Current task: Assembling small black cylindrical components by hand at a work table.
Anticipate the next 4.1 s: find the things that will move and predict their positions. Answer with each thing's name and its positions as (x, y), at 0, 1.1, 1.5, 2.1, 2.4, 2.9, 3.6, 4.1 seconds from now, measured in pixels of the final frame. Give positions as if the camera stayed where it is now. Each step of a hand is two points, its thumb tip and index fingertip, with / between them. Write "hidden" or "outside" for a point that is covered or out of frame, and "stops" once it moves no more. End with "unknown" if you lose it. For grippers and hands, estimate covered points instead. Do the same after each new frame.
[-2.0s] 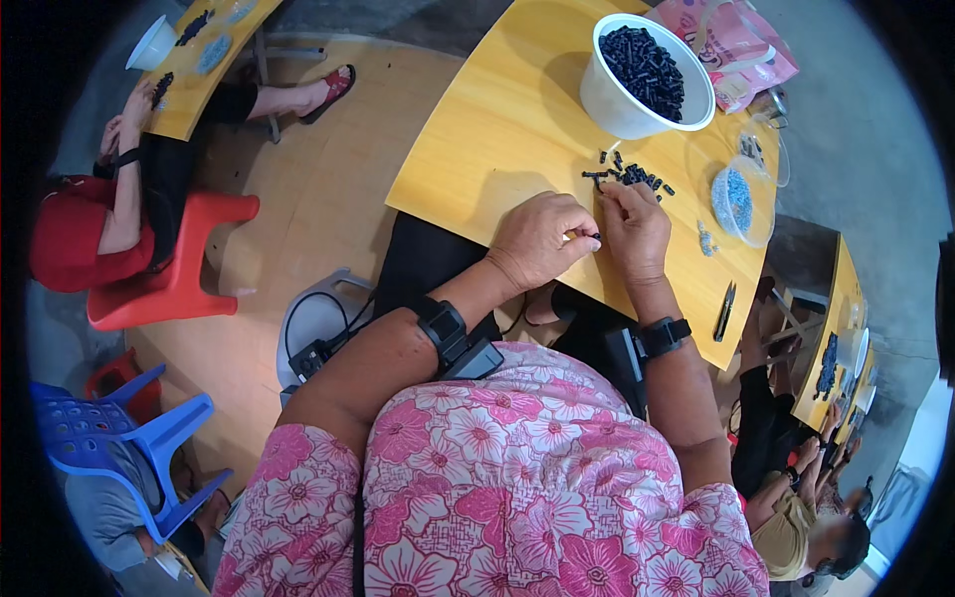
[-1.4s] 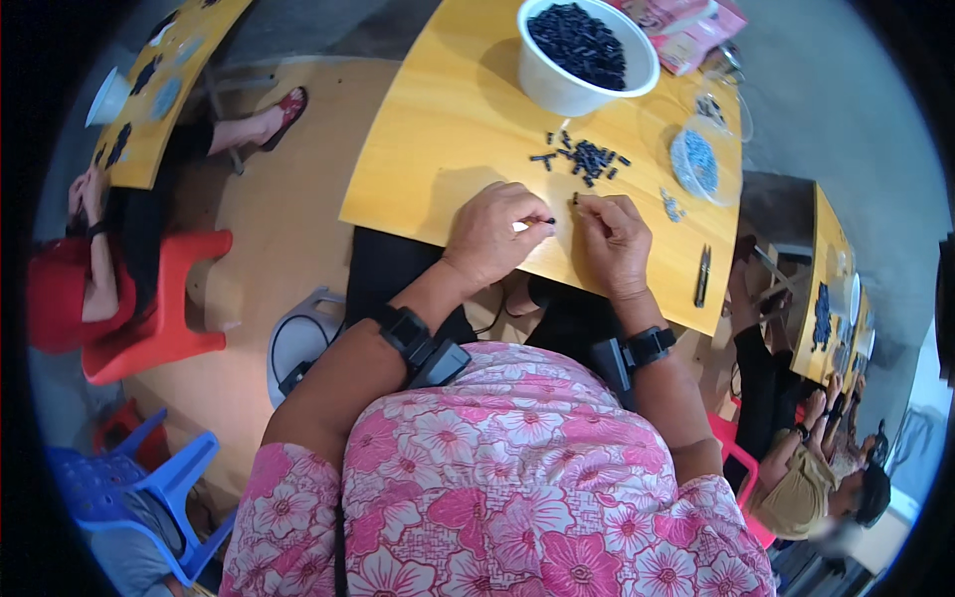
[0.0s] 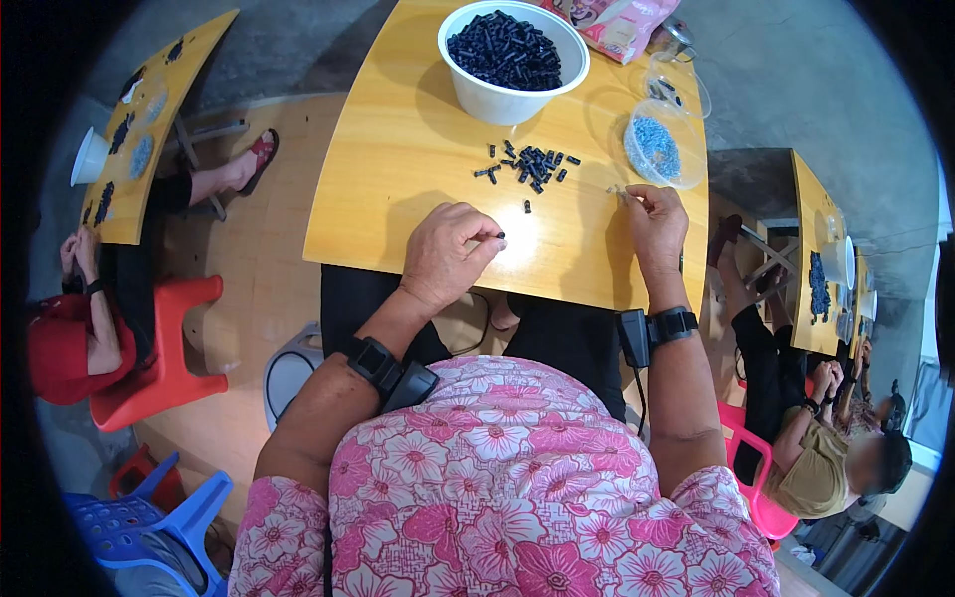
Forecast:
tiny blue and metal insert: (621, 191) (555, 221) (525, 236) hidden hidden hidden hidden hidden
right hand: (630, 197)/(631, 193) (591, 217)/(589, 214) (528, 236)/(524, 234) (523, 236)/(526, 229) (524, 235)/(527, 225) (518, 239)/(524, 230) (532, 246)/(525, 239) (530, 249)/(523, 246)

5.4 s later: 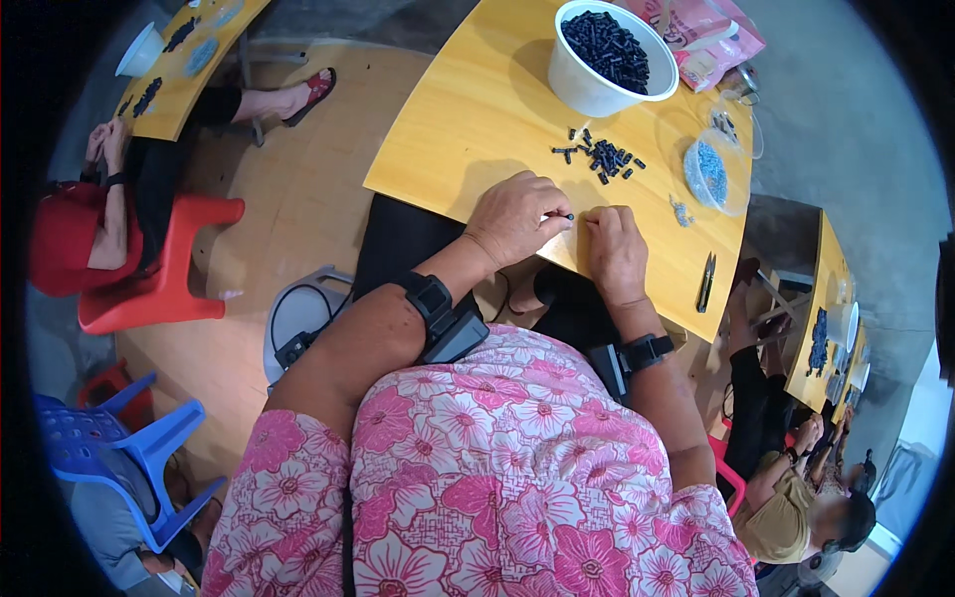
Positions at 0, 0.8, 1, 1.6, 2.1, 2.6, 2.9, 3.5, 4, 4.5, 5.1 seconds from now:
right hand: (589, 223)/(592, 218) (585, 220)/(585, 211) (586, 222)/(586, 212) (585, 220)/(587, 207) (583, 218)/(588, 209) (581, 218)/(588, 215) (581, 219)/(588, 219) (586, 218)/(591, 220) (579, 229)/(577, 229) (586, 222)/(582, 211) (581, 226)/(574, 212)

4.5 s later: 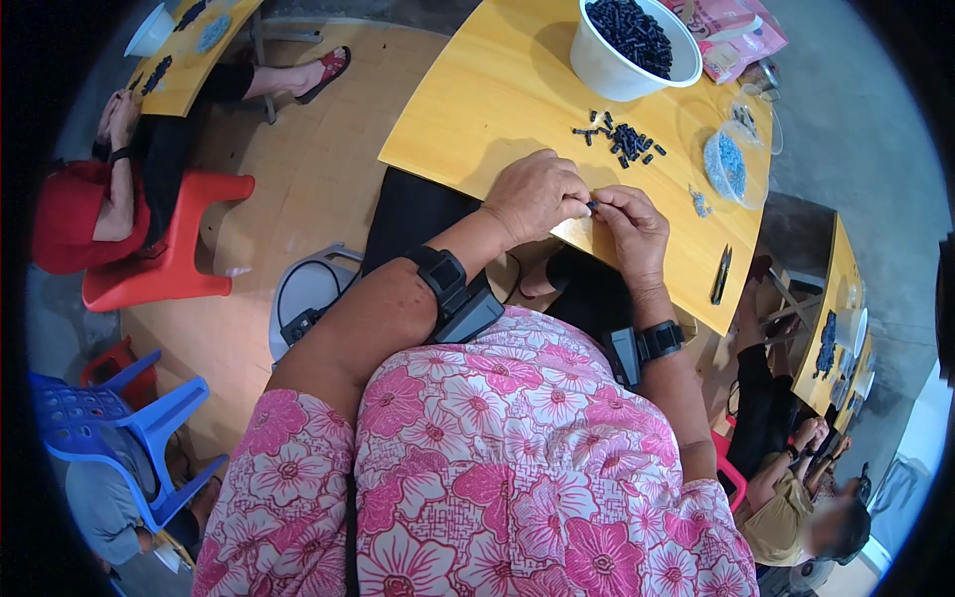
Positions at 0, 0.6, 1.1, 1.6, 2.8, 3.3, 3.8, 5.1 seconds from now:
right hand: (602, 206)/(599, 196) (598, 210)/(591, 195) (604, 206)/(599, 192) (555, 157)/(553, 134) (550, 161)/(543, 143) (595, 220)/(590, 199) (597, 219)/(592, 213) (641, 193)/(639, 188)

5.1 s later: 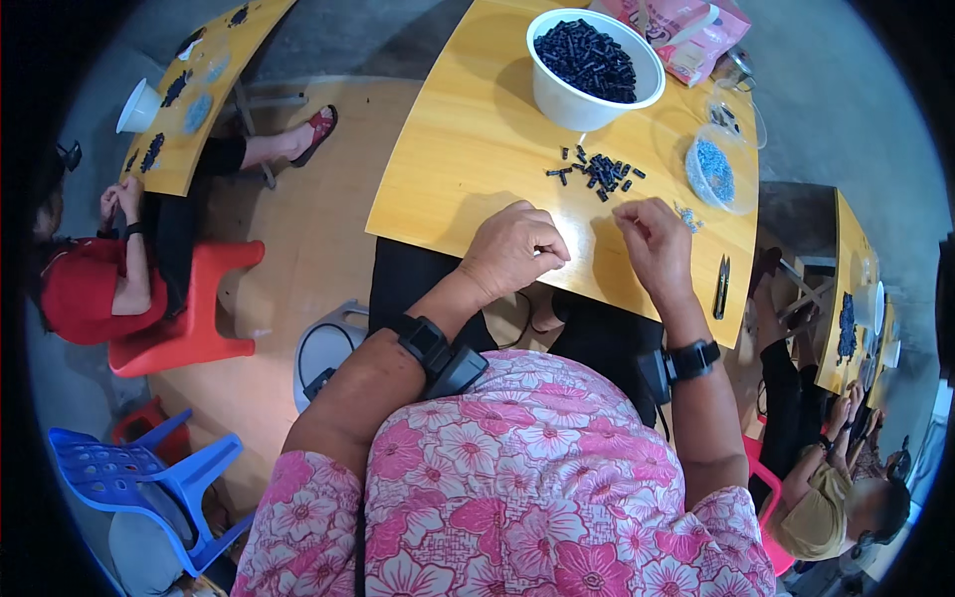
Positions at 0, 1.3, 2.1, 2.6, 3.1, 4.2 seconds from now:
small black cylindrical piece: hidden (589, 226) (572, 232) (568, 238) stops
small black cylindrical cap: hidden hidden (563, 179) (563, 179) (563, 179) (592, 227)
left hand: (557, 258)/(556, 258) (561, 245)/(562, 227) (559, 240)/(558, 231) (561, 246)/(555, 241) stops
right hand: (626, 221)/(624, 216) (596, 229)/(599, 221) (585, 241)/(582, 235) (577, 245)/(575, 235) (585, 194)/(584, 186) (609, 231)/(608, 226)

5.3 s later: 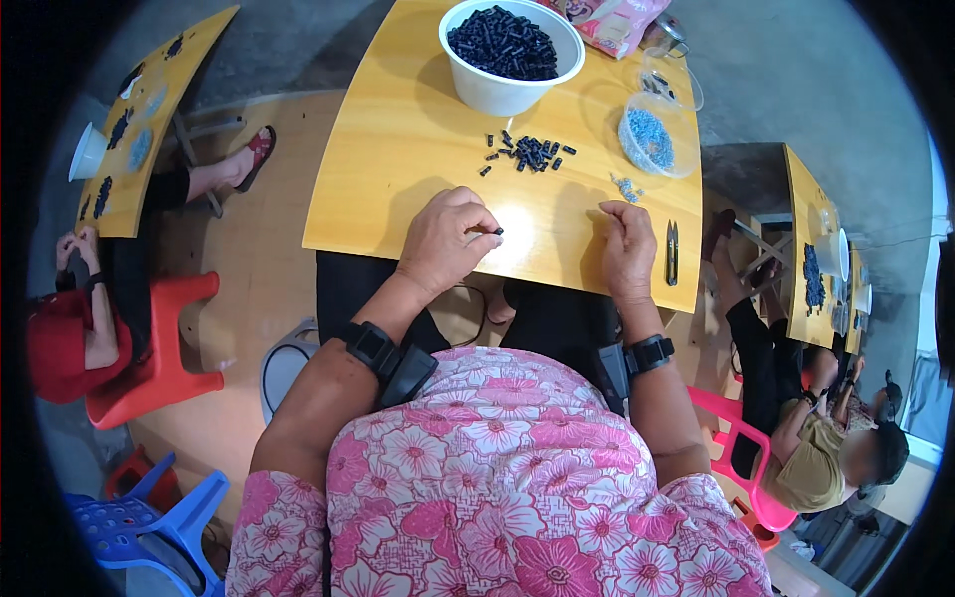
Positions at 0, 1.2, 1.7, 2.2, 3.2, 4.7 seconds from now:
small black cylindrical piece: (497, 231) (498, 234) (498, 234) (498, 231) (495, 231) (527, 233)
left hand: (492, 238)/(483, 232) (492, 242)/(485, 238) (493, 241)/(486, 237) (492, 239)/(484, 234) (490, 238)/(482, 233) (524, 242)/(519, 235)
right hand: (606, 221)/(604, 208) (622, 176)/(622, 175) (610, 184)/(608, 186) (603, 213)/(606, 206) (586, 229)/(587, 227) (567, 231)/(566, 230)

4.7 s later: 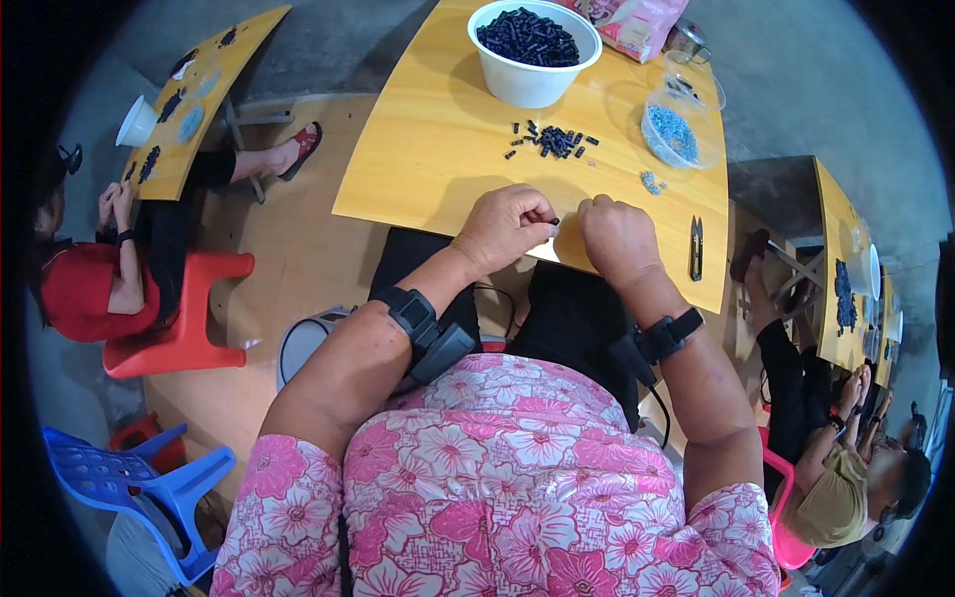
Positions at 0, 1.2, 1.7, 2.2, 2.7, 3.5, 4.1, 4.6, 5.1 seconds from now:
right hand: (594, 224)/(594, 223) (566, 210)/(563, 214) (568, 210)/(568, 211) (568, 214)/(567, 213) (573, 227)/(566, 207) (616, 205)/(596, 196) (604, 218)/(597, 205) (610, 214)/(601, 207) (621, 207)/(602, 207)

